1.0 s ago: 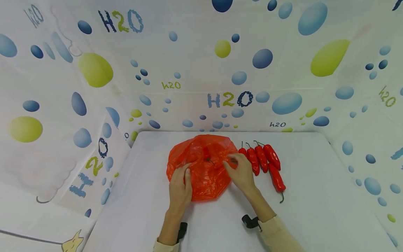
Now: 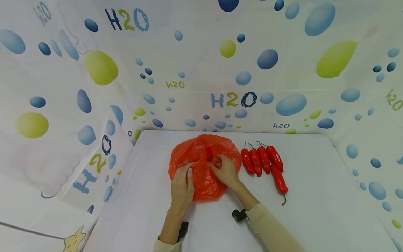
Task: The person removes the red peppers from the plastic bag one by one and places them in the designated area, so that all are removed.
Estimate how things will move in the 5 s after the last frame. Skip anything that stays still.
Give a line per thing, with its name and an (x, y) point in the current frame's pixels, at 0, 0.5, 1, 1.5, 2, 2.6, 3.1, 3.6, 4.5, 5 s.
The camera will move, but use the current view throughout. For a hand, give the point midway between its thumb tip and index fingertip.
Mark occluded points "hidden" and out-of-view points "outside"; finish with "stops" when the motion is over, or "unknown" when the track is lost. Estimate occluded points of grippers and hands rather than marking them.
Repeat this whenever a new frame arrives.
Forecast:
red chili pepper: (208, 153) (208, 153) (208, 152) (209, 153) (210, 152) (211, 152) (214, 151) (217, 151) (229, 152) (239, 155)
right hand: (208, 160) (207, 165) (207, 163) (209, 162) (212, 160) (215, 161) (220, 163) (223, 166) (236, 172) (245, 175)

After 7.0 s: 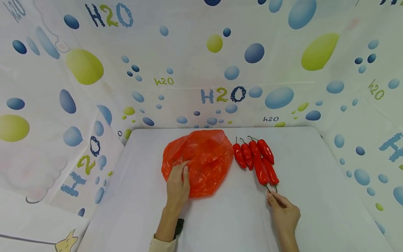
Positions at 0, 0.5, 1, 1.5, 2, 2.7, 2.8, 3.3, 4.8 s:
right hand: (264, 192) (264, 194) (263, 195) (264, 194) (265, 190) (238, 170) (231, 167) (205, 161) unknown

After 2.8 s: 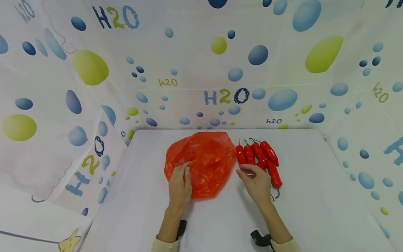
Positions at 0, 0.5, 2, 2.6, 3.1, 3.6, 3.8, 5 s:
red chili pepper: hidden hidden hidden hidden (200, 156) (203, 154) (204, 154) (216, 150)
left hand: (186, 166) (186, 165) (180, 165) stops
right hand: (234, 168) (208, 162) unknown

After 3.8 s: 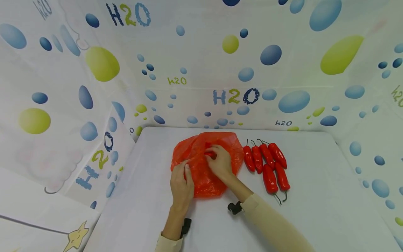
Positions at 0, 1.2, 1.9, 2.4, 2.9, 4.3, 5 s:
red chili pepper: (211, 154) (223, 151) (240, 157) (249, 163) (253, 169) (266, 180) (266, 180)
right hand: (201, 152) (221, 154) (238, 163) (247, 168) (252, 174) (264, 186) (263, 186)

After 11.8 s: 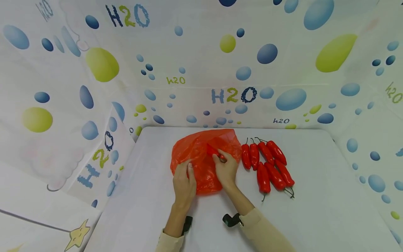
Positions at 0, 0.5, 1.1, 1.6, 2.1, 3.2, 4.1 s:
red chili pepper: (215, 153) (218, 153) (229, 157) (237, 164) (246, 171) (256, 178) (258, 179)
right hand: (211, 151) (220, 156) (232, 163) (241, 170) (249, 179) (255, 188) (252, 190)

